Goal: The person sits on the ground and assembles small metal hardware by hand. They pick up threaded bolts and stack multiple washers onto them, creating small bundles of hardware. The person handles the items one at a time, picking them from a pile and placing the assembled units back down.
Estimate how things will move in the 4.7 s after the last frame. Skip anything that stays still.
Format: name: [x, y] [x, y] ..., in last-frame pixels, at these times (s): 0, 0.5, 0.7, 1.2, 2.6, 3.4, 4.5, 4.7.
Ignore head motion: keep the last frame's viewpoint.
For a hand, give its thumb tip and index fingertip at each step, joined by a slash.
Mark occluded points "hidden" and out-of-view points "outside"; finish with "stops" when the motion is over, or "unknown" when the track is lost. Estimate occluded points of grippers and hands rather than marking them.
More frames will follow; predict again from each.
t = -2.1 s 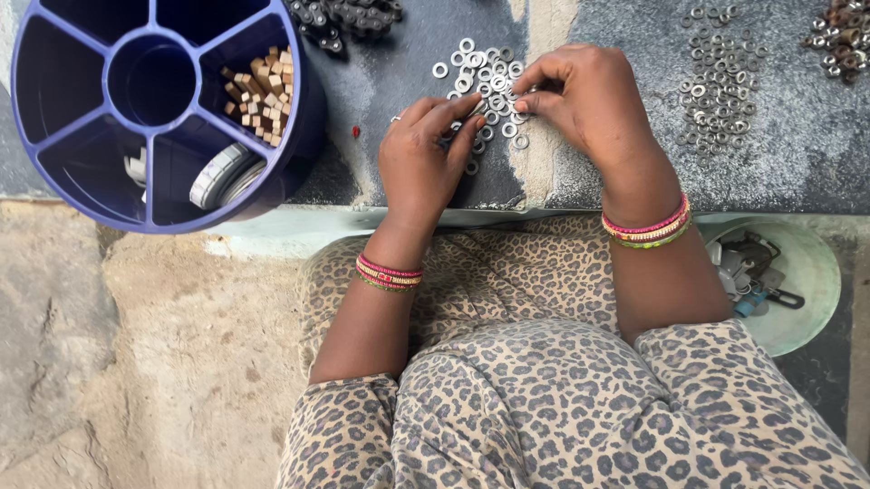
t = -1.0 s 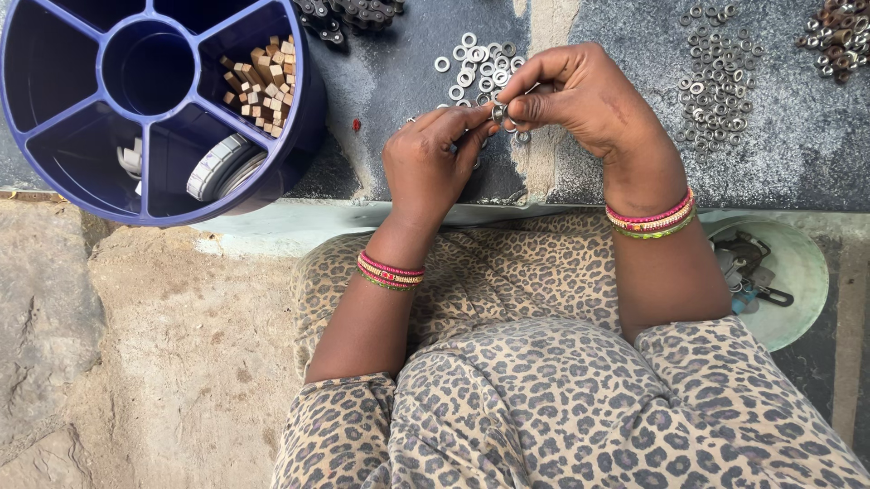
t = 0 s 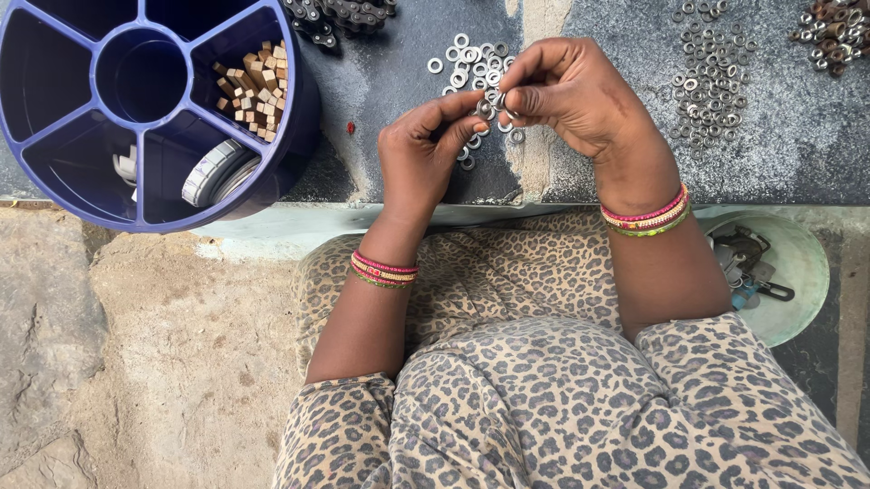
left hand: [484, 121]/[478, 93] [484, 118]/[477, 100] [485, 121]/[477, 89] [483, 116]/[474, 80] [504, 129]/[481, 104] [499, 126]/[474, 101] [494, 124]/[471, 76] [492, 122]/[464, 71]
right hand: [512, 95]/[507, 83] [498, 106]/[493, 94] [500, 103]/[496, 82] [487, 94]/[514, 80] [526, 75]/[527, 67] [492, 94]/[497, 85] [489, 99]/[484, 85] [494, 92]/[492, 77]

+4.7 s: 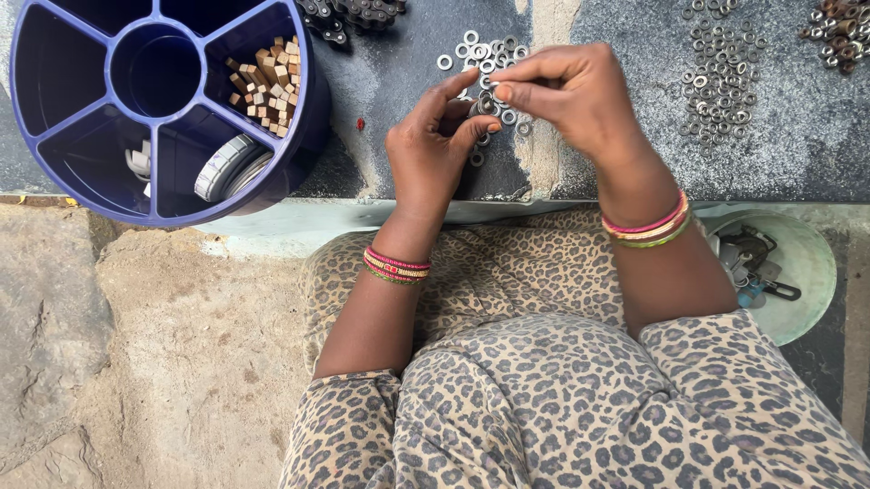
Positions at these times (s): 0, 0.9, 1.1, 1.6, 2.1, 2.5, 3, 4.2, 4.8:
bolt with stacked washers: [484, 103] [475, 103] [469, 95] [476, 98] [488, 109] [488, 113] [495, 109] [493, 107] [509, 117]
left hand: [499, 121]/[471, 71] [488, 115]/[477, 81] [482, 106]/[470, 77] [490, 107]/[477, 82] [498, 121]/[485, 91] [501, 123]/[492, 77] [505, 128]/[485, 70] [497, 125]/[487, 81] [507, 136]/[507, 93]
right hand: [500, 91]/[499, 76] [492, 102]/[497, 95] [531, 118]/[545, 71] [539, 102]/[537, 64] [537, 116]/[547, 102] [492, 117]/[496, 100] [501, 94]/[502, 90] [537, 122]/[537, 94] [526, 109]/[522, 97]

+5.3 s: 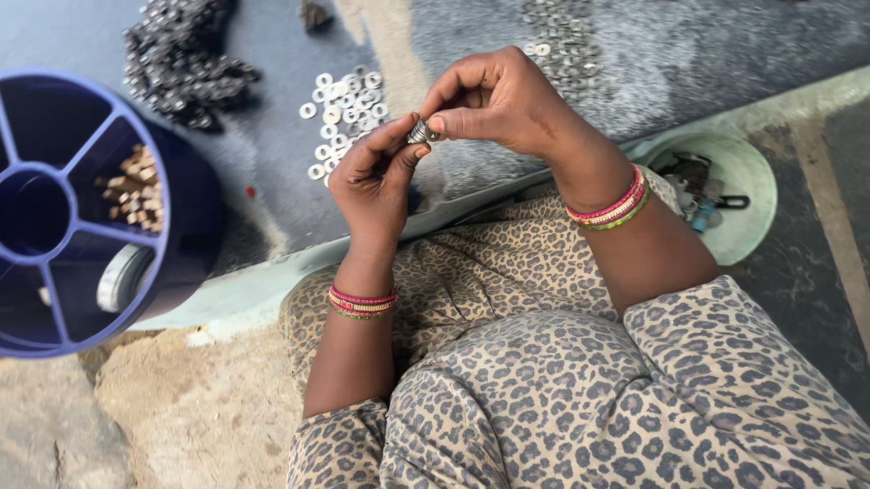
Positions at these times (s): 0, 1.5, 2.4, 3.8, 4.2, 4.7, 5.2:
bolt with stacked washers: [420, 132] [457, 130] [446, 126] [464, 142] [458, 142] [455, 140] [445, 131]
left hand: [423, 147]/[406, 121] [456, 149]/[437, 131] [444, 146]/[427, 125] [457, 150]/[438, 152] [449, 153]/[426, 154] [445, 150]/[423, 154] [431, 141]/[411, 149]
right hand: [436, 127]/[427, 113] [498, 93]/[486, 82] [616, 51]/[625, 28] [484, 134]/[480, 128] [473, 149]/[471, 121] [469, 137]/[464, 123] [467, 127]/[468, 105]

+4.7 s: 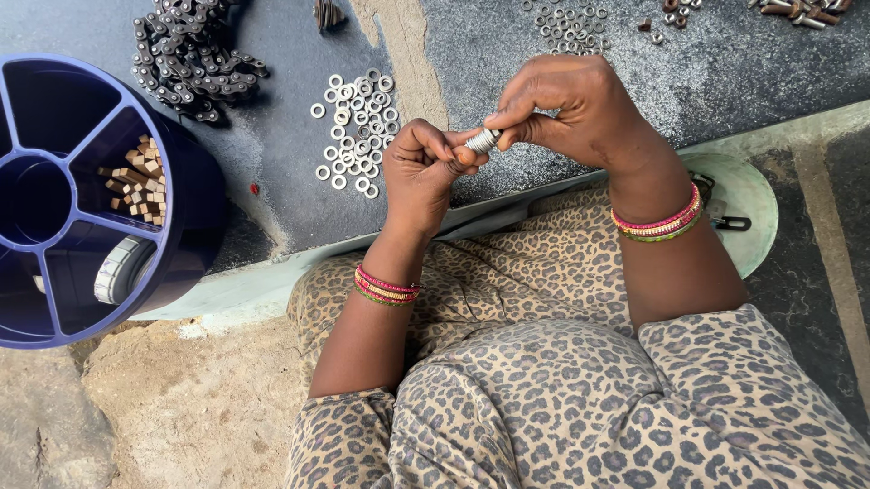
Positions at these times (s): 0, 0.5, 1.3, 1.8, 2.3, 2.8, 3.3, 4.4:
bolt with stacked washers: [481, 140] [470, 131] [466, 129] [464, 127] [465, 130] [473, 144] [476, 146] [483, 145]
small steel nut: hidden hidden hidden hidden [602, 46] [482, 130] [489, 138] hidden
left hand: [468, 150]/[446, 153] [456, 140]/[435, 146] [449, 122]/[439, 136] [453, 139]/[425, 143] [456, 143]/[429, 145] [469, 165]/[447, 145] [468, 160]/[451, 148] [473, 159]/[456, 151]
right hand: [497, 138]/[494, 124] [498, 128]/[498, 107] unknown

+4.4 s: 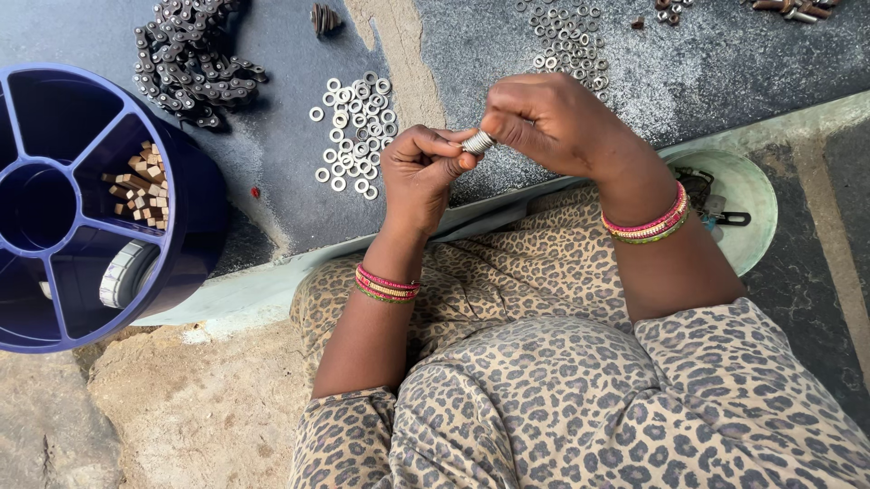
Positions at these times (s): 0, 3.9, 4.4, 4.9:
left hand: [467, 157]/[451, 149] [423, 95]/[439, 83] [386, 119]/[382, 106] [309, 187]/[306, 188]
right hand: [484, 132]/[502, 121] [613, 78]/[614, 76] unknown

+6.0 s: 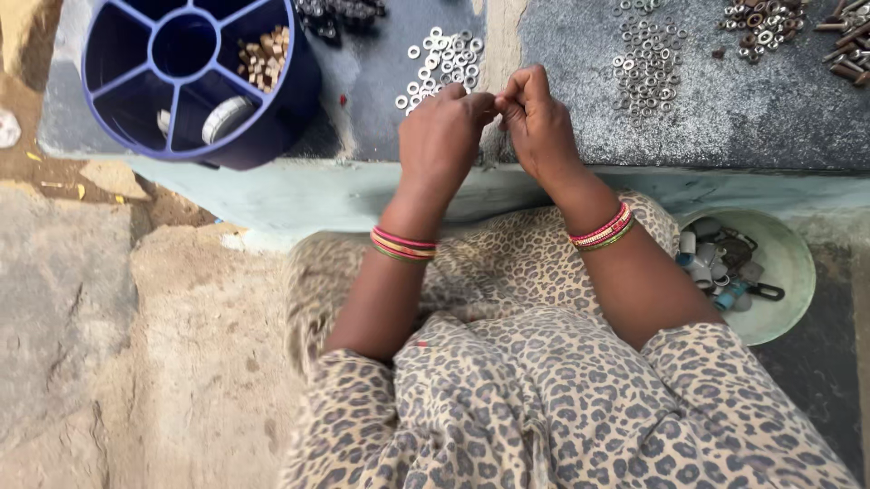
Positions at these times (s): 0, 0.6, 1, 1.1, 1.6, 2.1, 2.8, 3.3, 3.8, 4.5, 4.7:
bolt with stacked washers: hidden [417, 53] [461, 61] [471, 59] [480, 67] [498, 77] [492, 78] [491, 75] [475, 69] [482, 75] [491, 80]
left hand: [487, 109]/[485, 103] [421, 64]/[413, 63] [462, 66]/[450, 60] [471, 67]/[460, 60] [483, 71]/[472, 63] [495, 85]/[488, 71] [494, 87]/[483, 80] [488, 84]/[481, 76] [483, 79]/[469, 63] [486, 85]/[471, 66] [494, 90]/[478, 72]
right hand: [499, 92]/[517, 87] [437, 76]/[427, 41] [491, 91]/[475, 58] [495, 96]/[483, 44] [499, 104]/[503, 82] [518, 87]/[517, 63] [498, 75]/[497, 53] [494, 87]/[492, 60] [521, 43]/[516, 16] [508, 79]/[506, 61] [504, 79]/[500, 62]

